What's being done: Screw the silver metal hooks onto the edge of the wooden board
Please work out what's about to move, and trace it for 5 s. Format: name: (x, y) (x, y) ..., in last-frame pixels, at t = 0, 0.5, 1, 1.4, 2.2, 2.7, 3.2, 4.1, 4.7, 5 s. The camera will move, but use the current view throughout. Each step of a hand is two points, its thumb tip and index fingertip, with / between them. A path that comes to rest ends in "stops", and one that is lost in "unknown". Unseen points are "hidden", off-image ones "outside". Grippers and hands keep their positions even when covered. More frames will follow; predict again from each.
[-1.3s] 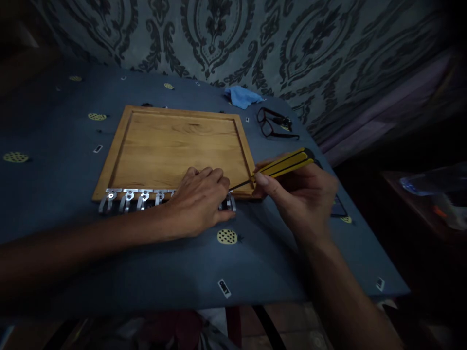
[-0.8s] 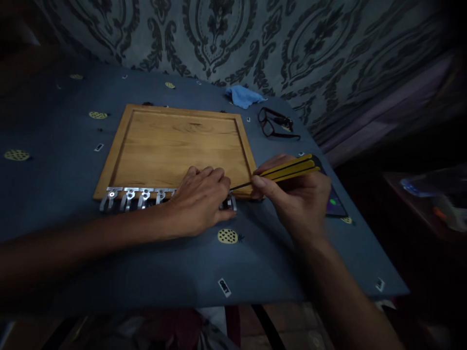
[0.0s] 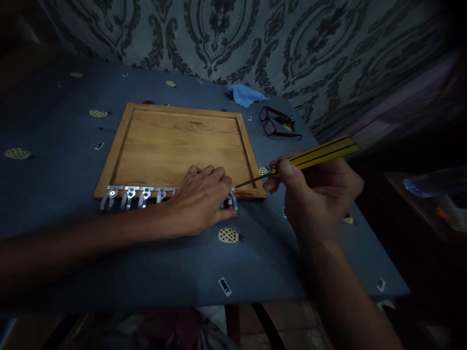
yellow and black screwdriver: (301, 163) (277, 168) (275, 172) (276, 172) (277, 168) (273, 173) (287, 167) (274, 171) (282, 167) (278, 169)
right hand: (275, 161)/(285, 165) (247, 173)/(260, 172) (246, 178)/(258, 174) (244, 177)/(258, 175) (248, 172)/(263, 173) (240, 175)/(255, 182) (262, 164)/(269, 172) (243, 177)/(256, 179) (260, 163)/(268, 169) (253, 170)/(262, 170)

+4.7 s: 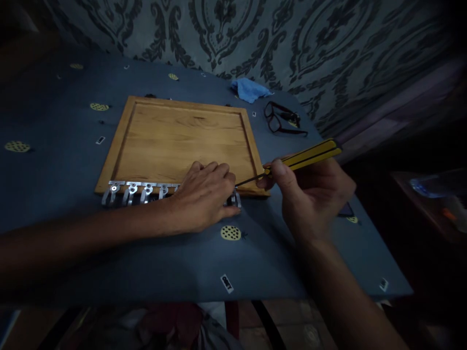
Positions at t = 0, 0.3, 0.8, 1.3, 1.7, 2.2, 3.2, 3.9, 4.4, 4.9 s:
yellow and black screwdriver: (290, 163) (286, 165) (278, 168) (290, 167) (291, 165) (282, 165) (281, 162) (291, 165) (287, 165) (282, 164)
right hand: (267, 159)/(275, 166) (260, 166)/(268, 166) (261, 172)/(254, 161) (266, 163)/(278, 170) (274, 162)/(278, 166) (258, 168)/(264, 162) (265, 167)/(262, 154) (273, 159)/(283, 167) (265, 162)/(276, 168) (262, 169)/(263, 147)

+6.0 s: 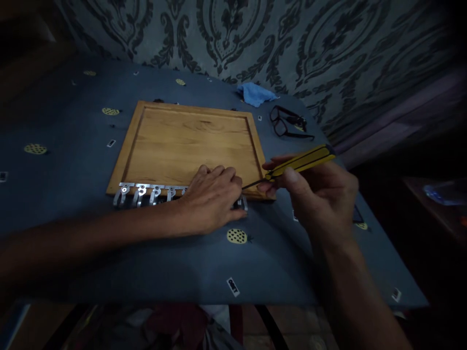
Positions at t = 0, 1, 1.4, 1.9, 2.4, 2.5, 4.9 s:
yellow and black screwdriver: (290, 167) (307, 170) (292, 171) (301, 171) (291, 171) (288, 170) (293, 159)
left hand: (244, 213)/(233, 192) (242, 215)/(230, 194) (239, 211)/(232, 194) (240, 213)/(232, 194) (240, 214)/(232, 193) (240, 214)/(232, 193) (135, 126)/(132, 120)
right hand: (279, 168)/(274, 161) (293, 160)/(296, 168) (278, 166)/(285, 178) (292, 163)/(293, 168) (277, 168)/(281, 172) (268, 168)/(278, 177) (293, 148)/(290, 157)

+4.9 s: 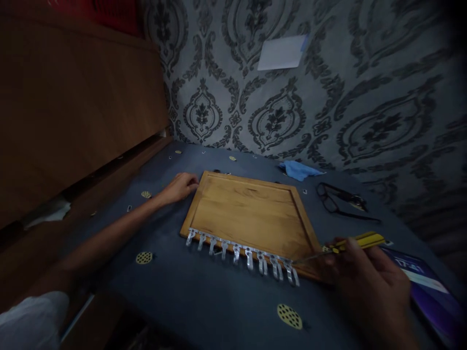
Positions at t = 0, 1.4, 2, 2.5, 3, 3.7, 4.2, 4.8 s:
yellow and black screwdriver: (343, 248) (369, 254) (368, 254) (368, 253) (369, 254) (368, 254) (368, 255) (370, 259)
left hand: (203, 189)/(201, 184) (291, 266)/(292, 271) (289, 265)/(291, 269) (288, 266)/(291, 271) (288, 264)/(291, 269) (286, 266)/(291, 271) (288, 265)/(293, 274) (292, 287)/(275, 257)
right hand: (338, 239)/(342, 245) (364, 243)/(360, 250) (362, 243)/(357, 248) (362, 243)/(358, 248) (363, 245)/(361, 250) (363, 245)/(362, 250) (362, 245)/(360, 252) (370, 249)/(363, 254)

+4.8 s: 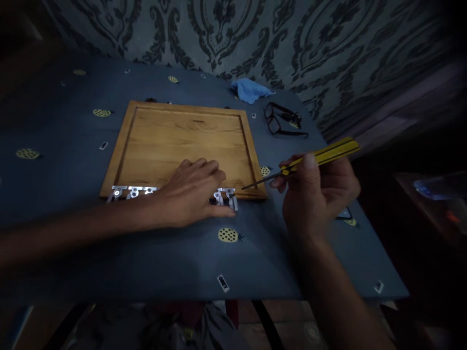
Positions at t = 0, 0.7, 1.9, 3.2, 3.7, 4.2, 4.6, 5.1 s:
yellow and black screwdriver: (303, 164) (293, 171) (288, 171) (266, 165) (271, 170) (270, 173) (267, 170) (266, 171)
left hand: (231, 210)/(219, 187) (232, 212)/(222, 196) stops
right hand: (307, 153)/(296, 162) (285, 165)/(281, 164) (279, 167)/(276, 166) (248, 167)/(258, 163) (257, 168)/(264, 167) (252, 174)/(258, 168) (253, 175)/(251, 162) (248, 182)/(249, 172)

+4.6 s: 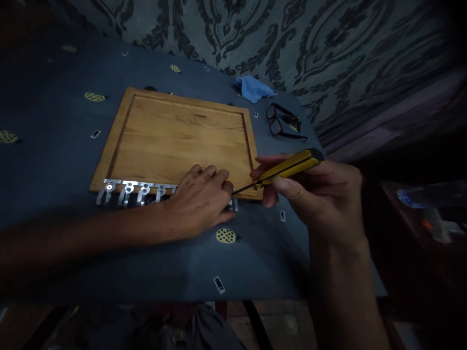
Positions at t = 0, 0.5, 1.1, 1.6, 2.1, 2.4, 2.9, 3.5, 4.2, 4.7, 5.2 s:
yellow and black screwdriver: (279, 172) (278, 174) (286, 176) (289, 176) (289, 178) (290, 183) (298, 182) (290, 180) (308, 178) (292, 180) (285, 185)
left hand: (232, 212)/(221, 194) (232, 213)/(222, 193) (233, 213)/(223, 193) (217, 217)/(219, 196) (218, 214)/(221, 196) (215, 214)/(221, 195) (219, 215)/(220, 196) stops
right hand: (263, 176)/(262, 163) (257, 184)/(258, 173) (262, 176)/(267, 165) (272, 178)/(269, 172) (272, 177)/(274, 170) (274, 176)/(280, 181) (283, 174)/(287, 179) (273, 179)/(280, 164) (296, 171)/(294, 167) (271, 177)/(276, 173) (269, 187)/(268, 181)

